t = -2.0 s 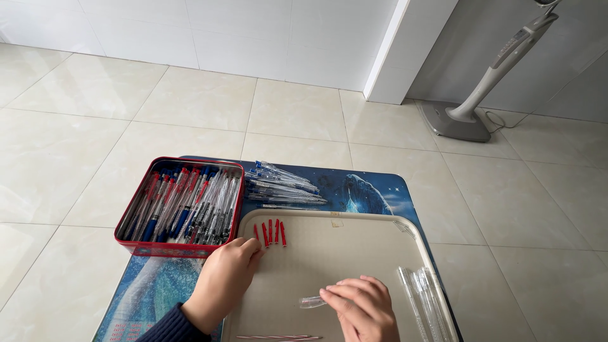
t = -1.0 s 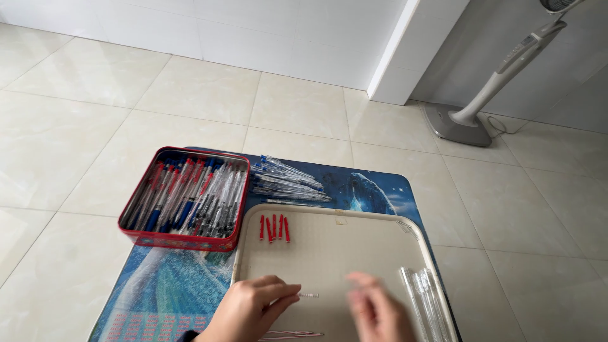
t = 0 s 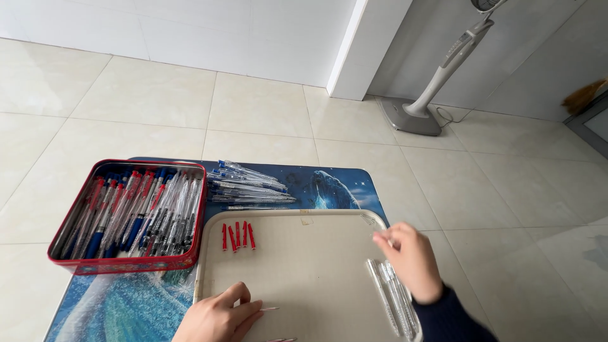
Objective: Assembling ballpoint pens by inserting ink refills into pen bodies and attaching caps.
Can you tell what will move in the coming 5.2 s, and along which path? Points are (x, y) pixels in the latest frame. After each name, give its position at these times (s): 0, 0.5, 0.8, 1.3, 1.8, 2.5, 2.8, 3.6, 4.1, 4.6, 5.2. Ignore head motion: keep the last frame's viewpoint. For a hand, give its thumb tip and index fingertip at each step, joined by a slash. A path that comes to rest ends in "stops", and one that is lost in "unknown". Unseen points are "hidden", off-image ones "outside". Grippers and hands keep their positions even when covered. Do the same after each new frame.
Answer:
clear pen barrel: (391, 243) (398, 231) (392, 284) hidden hidden hidden hidden hidden hidden hidden hidden
red ink refill: (264, 310) (265, 313) (269, 320) outside outside hidden hidden hidden hidden hidden hidden
clear pen barrel: hidden hidden hidden hidden hidden hidden hidden (129, 180) (304, 285) (291, 296) (294, 297)
red pen clip cap: hidden hidden hidden hidden hidden hidden hidden (146, 157) (316, 266) (279, 293) (283, 296)
left hand: (261, 312)/(258, 310) (260, 316)/(258, 312) (265, 324)/(264, 322) outside outside (171, 276)/(171, 272) (118, 212)/(121, 216) (130, 197)/(126, 207) (294, 306)/(289, 299) (268, 294)/(272, 286) (272, 299)/(270, 296)
right hand: (374, 240)/(382, 249) (400, 239)/(404, 245) (387, 286)/(387, 283) (341, 296)/(345, 283) (294, 339)/outside (302, 310)/(298, 321) (303, 304)/(299, 313) unknown

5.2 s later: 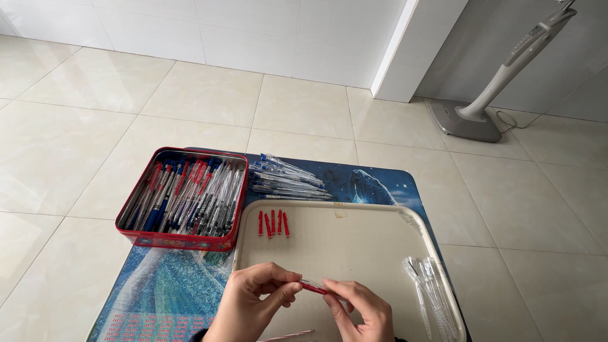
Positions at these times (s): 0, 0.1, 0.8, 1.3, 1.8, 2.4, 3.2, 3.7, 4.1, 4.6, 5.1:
clear pen barrel: (323, 290) (323, 290) (323, 291) (322, 290) (330, 291) (325, 295) (349, 292) (416, 264) (409, 221) (433, 277) hidden
red pen clip cap: (312, 287) (312, 288) (312, 289) (296, 282) (252, 220) (248, 224) stops
red ink refill: hidden hidden hidden hidden hidden hidden (310, 301) (303, 292) (306, 296) (302, 316) (306, 336)
left hand: (301, 288)/(300, 285) (302, 289)/(300, 289) (301, 288)/(300, 290) (288, 278)/(284, 284) (252, 239)/(249, 245) (294, 306)/(297, 292) (290, 302)/(295, 296) (281, 298)/(281, 298) (283, 304)/(284, 301) (284, 316)/(286, 316) (297, 340)/(282, 341)
right hand: (326, 296)/(321, 283) (327, 296)/(322, 286) (326, 297)/(321, 286) (326, 297)/(320, 286) (328, 295)/(324, 287) (344, 291)/(318, 291) (343, 301)/(329, 297) (409, 258)/(400, 261) (406, 232)/(413, 234) (441, 290)/(437, 285) (389, 311)/(385, 301)

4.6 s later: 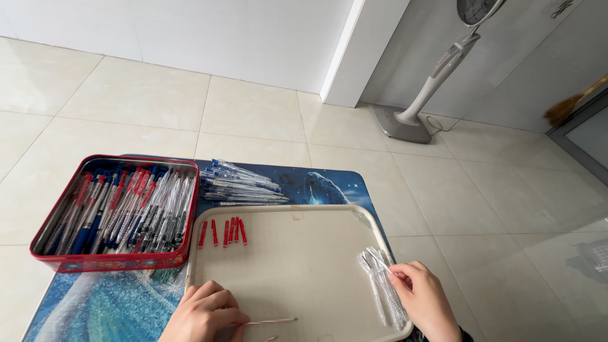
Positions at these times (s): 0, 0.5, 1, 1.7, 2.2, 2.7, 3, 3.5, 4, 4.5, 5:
red ink refill: (266, 321) (272, 341) hidden hidden hidden hidden hidden hidden hidden hidden hidden
clear pen barrel: hidden hidden hidden hidden (171, 287) (280, 296) (282, 299) (281, 300) (283, 299) (287, 288) (302, 287)
red pen clip cap: hidden hidden hidden hidden hidden (265, 296) (269, 299) (268, 301) (257, 295) (221, 236) (222, 225)
left hand: (248, 325)/(249, 324) outside (260, 333)/outside (75, 204)/(95, 205) (193, 255)/(193, 267) (259, 302)/(259, 294) (261, 305)/(260, 299) (260, 306)/(255, 305) (247, 290)/(241, 301) (226, 246)/(218, 253) (256, 313)/(262, 298)
right hand: (392, 276)/(388, 272) (349, 303)/(345, 294) (286, 336)/(284, 338) (291, 300)/(290, 309) (300, 295)/(296, 287) (284, 303)/(278, 292) (286, 304)/(281, 296) (284, 305)/(279, 297) (286, 303)/(282, 295) (296, 290)/(289, 284) (303, 289)/(283, 293)

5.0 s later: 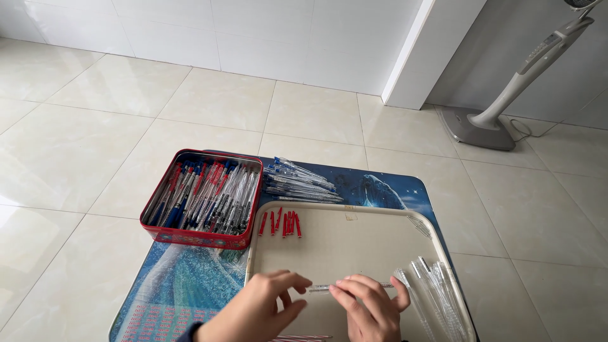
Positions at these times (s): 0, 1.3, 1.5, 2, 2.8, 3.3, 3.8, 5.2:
clear pen barrel: (350, 287) (430, 279) (433, 285) (421, 285) hidden hidden hidden hidden
clear pen barrel: hidden hidden hidden hidden hidden (219, 173) (323, 274) (323, 290)
red pen clip cap: hidden hidden hidden hidden hidden (226, 159) (308, 251) (309, 286)
left hand: (304, 304)/(311, 291) (283, 326)/(284, 327) (283, 326)/(283, 329) (213, 236)/(220, 230) (207, 184)/(218, 182) (223, 170)/(210, 178) (313, 265)/(299, 255) (300, 290)/(300, 284)
right hand: (350, 289)/(331, 289) (429, 286)/(428, 274) (436, 296)/(438, 289) (408, 295)/(414, 287) (344, 295)/(346, 291) (393, 285)/(393, 287) (336, 288)/(338, 269) (324, 295)/(319, 280)

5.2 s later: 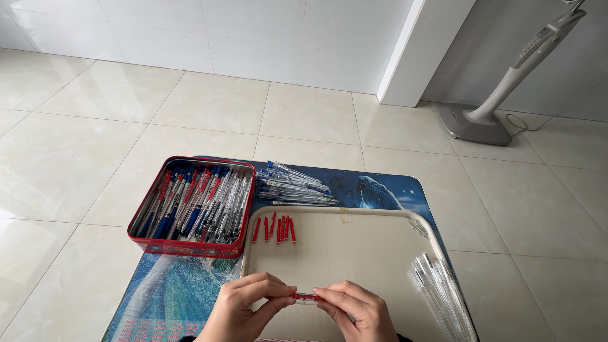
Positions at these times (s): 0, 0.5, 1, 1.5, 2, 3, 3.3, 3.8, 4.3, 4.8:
clear pen barrel: (318, 299) (319, 291) (328, 282) (343, 288) (378, 276) (409, 223) (435, 219) (448, 287) hidden hidden
red pen clip cap: (303, 296) (289, 282) (267, 234) (272, 234) (272, 234) hidden hidden hidden hidden hidden
red ink refill: hidden hidden hidden (300, 299) (299, 286) (302, 307) (302, 309) (303, 316) (311, 340) hidden
left hand: (294, 300)/(293, 294) (278, 279)/(278, 285) (264, 254)/(269, 250) (306, 308)/(311, 294) (288, 293)/(293, 287) (293, 309)/(290, 308) (293, 311)/(292, 310) (304, 324)/(297, 322) (302, 339)/(295, 338) (213, 212)/(212, 224)
right hand: (320, 304)/(314, 288) (321, 296)/(318, 281) (342, 283)/(329, 274) (347, 282)/(327, 283) (385, 280)/(365, 267) (402, 232)/(403, 237) (435, 231)/(433, 233) (453, 298)/(453, 283) (364, 313)/(350, 298) (332, 305)/(321, 304)

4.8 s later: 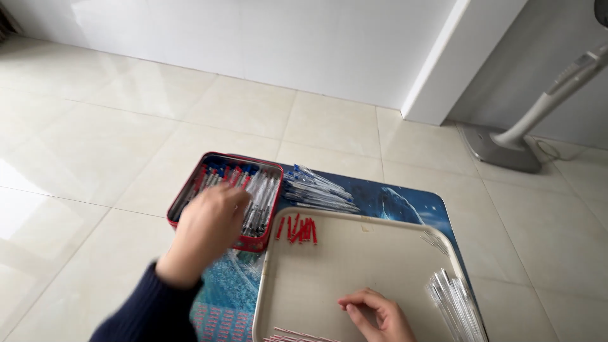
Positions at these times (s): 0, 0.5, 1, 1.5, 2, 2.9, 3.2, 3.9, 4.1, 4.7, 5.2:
clear pen barrel: hidden hidden (343, 281) (340, 303) (349, 295) (354, 281) (354, 286) (382, 274) (427, 273) (395, 306) (426, 220)
red pen clip cap: hidden hidden (299, 284) (317, 288) (334, 291) (292, 239) (296, 219) hidden hidden hidden hidden
left hand: (245, 204)/(243, 215) (232, 189)/(240, 190) (326, 283)/(318, 282) (337, 303)/(328, 306) (324, 294)/(327, 287) (286, 244)/(286, 247) (280, 240)/(290, 237) (314, 295)/(321, 292) (310, 293)/(317, 289) (307, 296)/(313, 295) (303, 293)/(311, 287)
right hand: (347, 306)/(337, 304) (347, 307)/(337, 306) (344, 311)/(354, 286) (335, 306)/(337, 301) (348, 300)/(347, 284) (363, 290)/(357, 277) (370, 291)/(357, 281) (389, 279)/(366, 270) (434, 273)/(411, 262) (397, 309)/(389, 313) (421, 229)/(449, 233)

